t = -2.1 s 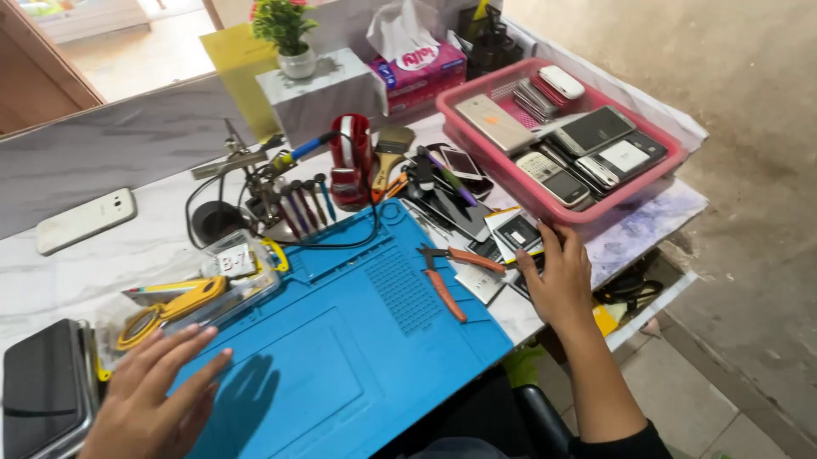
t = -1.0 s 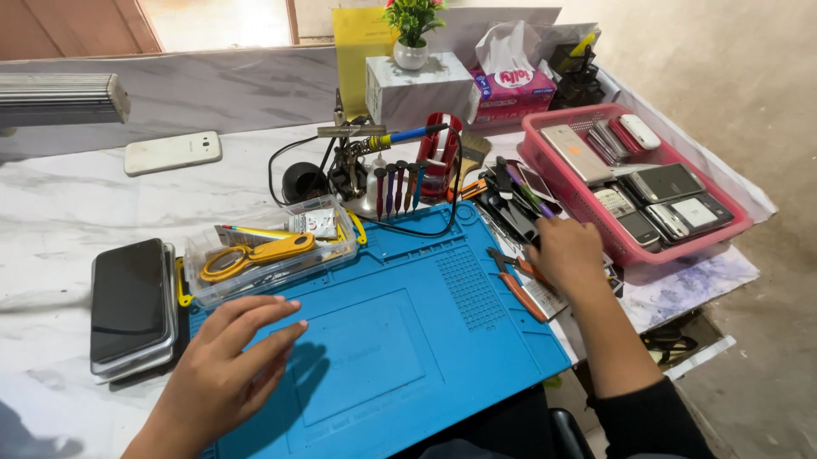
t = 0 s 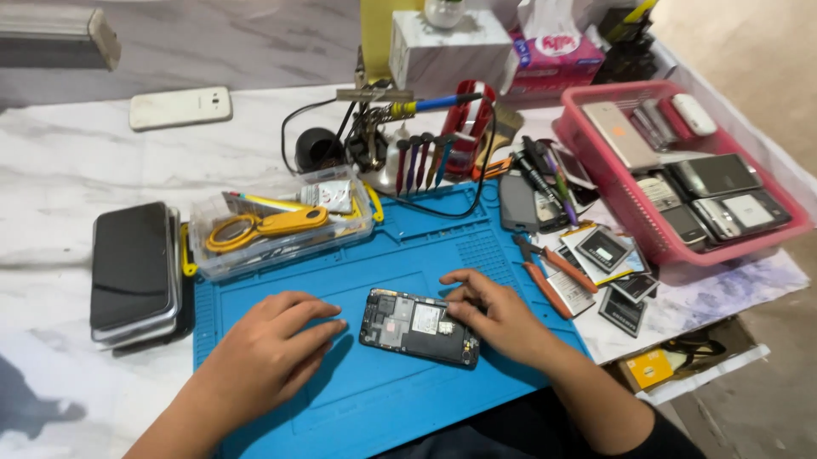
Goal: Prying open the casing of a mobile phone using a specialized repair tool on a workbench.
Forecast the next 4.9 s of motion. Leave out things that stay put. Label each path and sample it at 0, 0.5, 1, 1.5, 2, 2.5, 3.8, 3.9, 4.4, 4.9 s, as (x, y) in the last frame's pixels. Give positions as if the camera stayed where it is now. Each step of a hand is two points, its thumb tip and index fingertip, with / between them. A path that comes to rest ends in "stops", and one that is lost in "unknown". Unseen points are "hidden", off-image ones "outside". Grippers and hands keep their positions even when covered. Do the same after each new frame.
silver smartphone with exposed back: (419, 328) (417, 343) (376, 268) (373, 272) (359, 272) (363, 281) (384, 323) stops
left hand: (330, 346)/(343, 324) (370, 306)/(383, 277) (321, 262)/(343, 240) (350, 279)/(354, 249) (351, 272)/(345, 248) (340, 274)/(343, 256) (374, 297)/(374, 288) (371, 295)/(371, 287) (375, 293)/(372, 280) (371, 302)/(371, 282)
right hand: (450, 305)/(440, 284) (422, 323)/(402, 298) (399, 256)/(387, 237) (399, 260)/(393, 243) (389, 280)/(389, 272) (397, 272)/(388, 274) (389, 297)/(382, 279) (390, 296)/(379, 275) (388, 291)/(381, 273) (382, 290)/(376, 284)

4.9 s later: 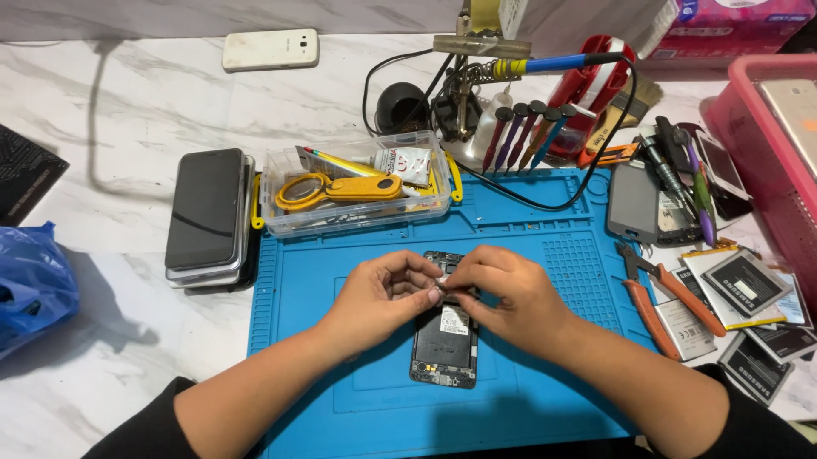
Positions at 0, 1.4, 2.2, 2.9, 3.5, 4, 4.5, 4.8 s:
small black phone component: (440, 286) (479, 231) (470, 244) (446, 289) (450, 278) (452, 275) stops
left hand: (435, 296)/(439, 272) (333, 242)/(309, 146) (330, 237)/(307, 155) (378, 239)/(380, 238) (411, 357)/(410, 359) (430, 363)/(410, 374) (424, 372)/(411, 383) (429, 371)/(423, 382)
right hand: (450, 287)/(445, 280) (485, 237)/(482, 225) (474, 252)/(471, 239) (454, 288)/(442, 280) (461, 274)/(449, 269) stops

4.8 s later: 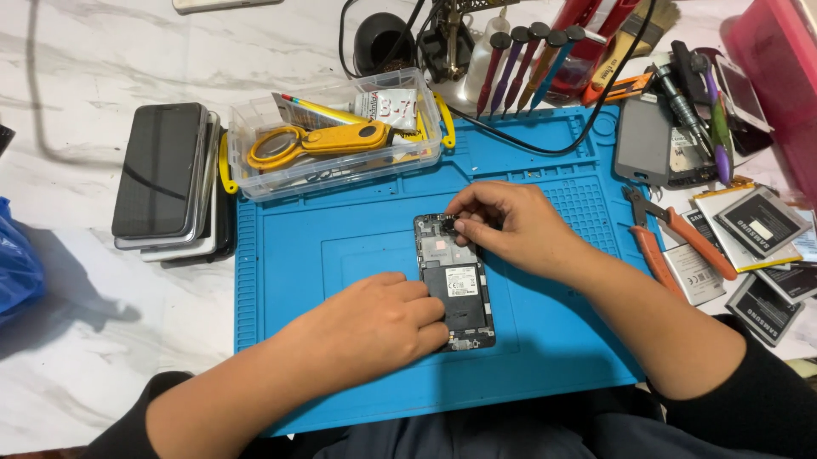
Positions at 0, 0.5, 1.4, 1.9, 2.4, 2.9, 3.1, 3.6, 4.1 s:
silver smartphone with exposed back: (453, 280) (453, 280) (453, 280) (453, 280) (453, 280) (457, 281) (459, 286) (461, 256) (466, 251)
small black phone component: (448, 223) (461, 202) (456, 215) (438, 252) (426, 249) (380, 231) (380, 234) hidden hidden
left hand: (426, 328)/(420, 340) (443, 325)/(420, 343) (449, 299)/(429, 302) (424, 246)/(427, 257) (415, 248)/(423, 234) (364, 226)/(374, 224) (385, 235)/(391, 223) (412, 251)/(423, 230) (407, 246)/(424, 245)
right hand: (457, 224)/(448, 220) (466, 207)/(461, 199) (462, 219)/(452, 207) (443, 258)/(436, 248) (449, 246)/(438, 236) (463, 253)/(466, 205) (467, 264)/(475, 216) (476, 231)/(487, 194) (482, 247)/(510, 230)

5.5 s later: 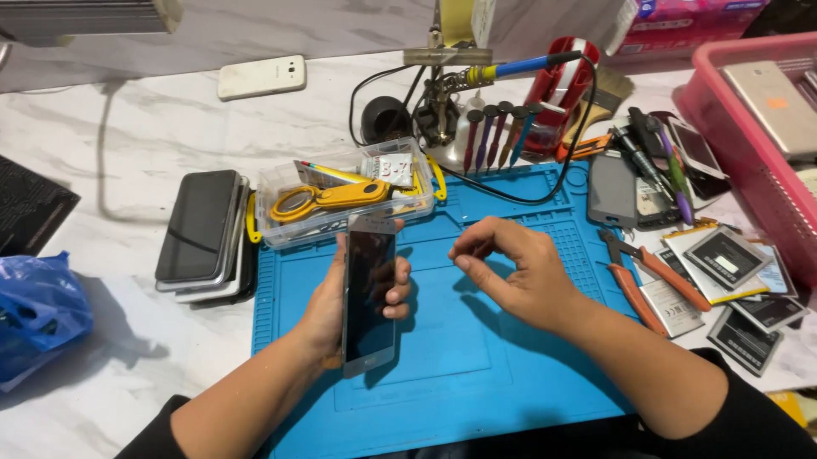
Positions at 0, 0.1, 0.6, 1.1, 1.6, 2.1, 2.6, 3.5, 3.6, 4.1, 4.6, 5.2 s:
silver smartphone with exposed back: (370, 295) (370, 297) (368, 299) (325, 280) (284, 273) (299, 272) (302, 269) (310, 266) (308, 266) (311, 269) (318, 270) (319, 274)
black flat pry tool with metal tip: hidden hidden hidden hidden hidden hidden hidden (650, 127) (650, 123) (519, 204) (509, 238) (509, 238)
black and silver screwdriver: (642, 163) (642, 163) (642, 163) (642, 163) (642, 163) (642, 163) (642, 163) hidden hidden hidden hidden (523, 227)
thin black tweezers: hidden hidden (657, 130) (614, 164) (503, 195) (495, 193) hidden hidden hidden hidden hidden hidden
left hand: (337, 229)/(412, 233) (331, 230)/(406, 228) (329, 231)/(389, 225) (265, 228)/(338, 216) (214, 251)/(270, 195) (236, 244)/(290, 196) (249, 236)/(295, 198) (260, 227)/(308, 196) (260, 226)/(306, 196) (260, 227)/(308, 199) (272, 229)/(316, 202) (275, 226)/(319, 198)
right hand: (457, 254)/(455, 250) (482, 229)/(487, 221) (692, 129)/(668, 117) (600, 157)/(597, 147) (531, 214)/(525, 194) (531, 213)/(521, 198) (698, 131)/(680, 136) (651, 163)/(673, 154) (657, 158)/(685, 148) (553, 199)/(547, 189) (657, 183)/(666, 194) (521, 256)/(523, 222)

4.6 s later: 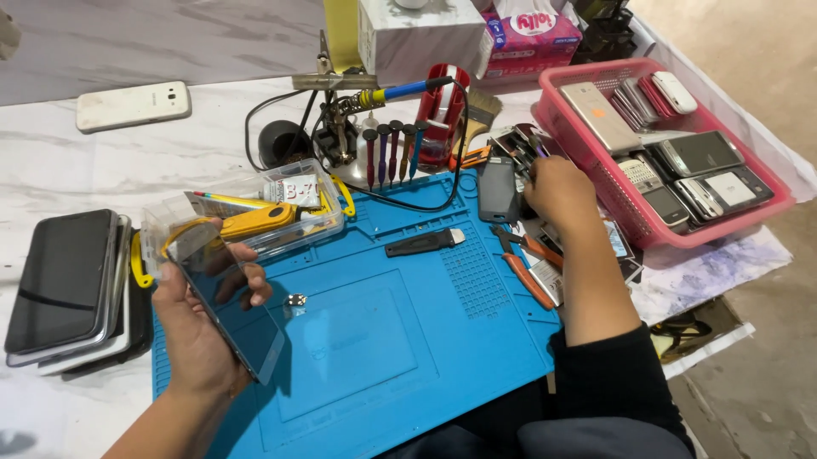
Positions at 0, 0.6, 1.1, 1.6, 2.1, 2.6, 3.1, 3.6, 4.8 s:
silver smartphone with exposed back: (225, 301) (228, 305) (228, 310) (234, 305) (240, 304) (244, 309) (249, 309) (256, 312) (255, 313)
black flat pry tool with metal tip: (425, 242) (425, 242) (378, 219) (387, 208) stops
black and silver screwdriver: hidden (428, 232) (394, 217) (416, 215) stops
purple and green tool: hidden hidden hidden hidden hidden hidden (555, 165) (397, 198) (402, 216)
small orange pack: (472, 158) (472, 158) (472, 158) (472, 158) (474, 160) (579, 226) (569, 240) stops
left hand: (165, 265)/(215, 231) (168, 262)/(218, 226) (160, 260)/(255, 243) (178, 263)/(225, 230) (185, 261)/(238, 240) (188, 261)/(241, 240) (197, 262)/(245, 239) (212, 265)/(251, 236) (212, 267)/(254, 241)
right hand: (530, 182)/(538, 191) (431, 258)/(429, 228) (397, 215)/(394, 202) (522, 136)/(520, 120) (490, 168)/(483, 154) (587, 210)/(576, 210) (572, 185)/(578, 184) (463, 200)/(463, 189) (513, 238)/(519, 244)

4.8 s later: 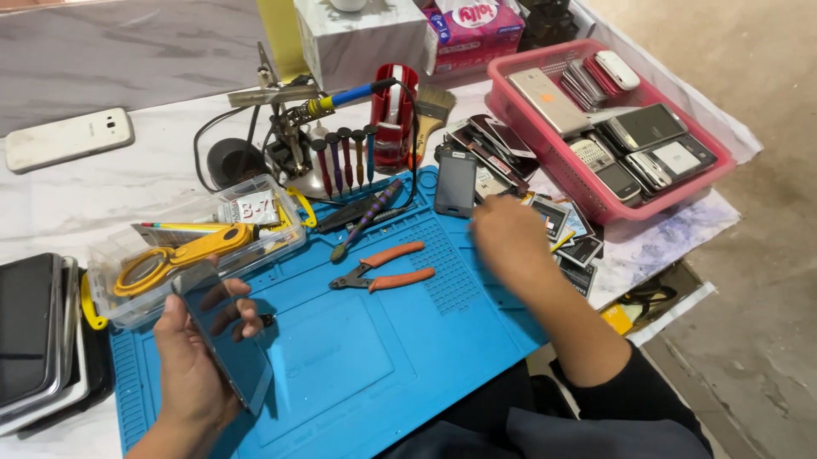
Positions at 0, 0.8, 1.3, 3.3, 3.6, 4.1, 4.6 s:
silver smartphone with exposed back: (221, 337) (240, 336) (240, 340) (199, 322) (124, 337) (261, 363) (329, 378)
orange-handled cutters: (380, 268) (380, 268) (370, 274) (381, 248) stops
thin metal pry blade: hidden (449, 218) (365, 230) stops
white tissue sheet: hidden hidden hidden outside (291, 334) (301, 365) (296, 361)
left hand: (168, 296)/(213, 263) (187, 289)/(219, 265) (189, 291)/(223, 265) (131, 284)/(178, 249) (29, 289)/(118, 242) (306, 347)/(266, 263) (328, 360)/(325, 322)
right hand: (480, 227)/(487, 232) (473, 216)/(473, 217) (386, 309)/(376, 285) outside (315, 432)/(279, 401) (365, 357)/(338, 351) (336, 311)/(308, 278)

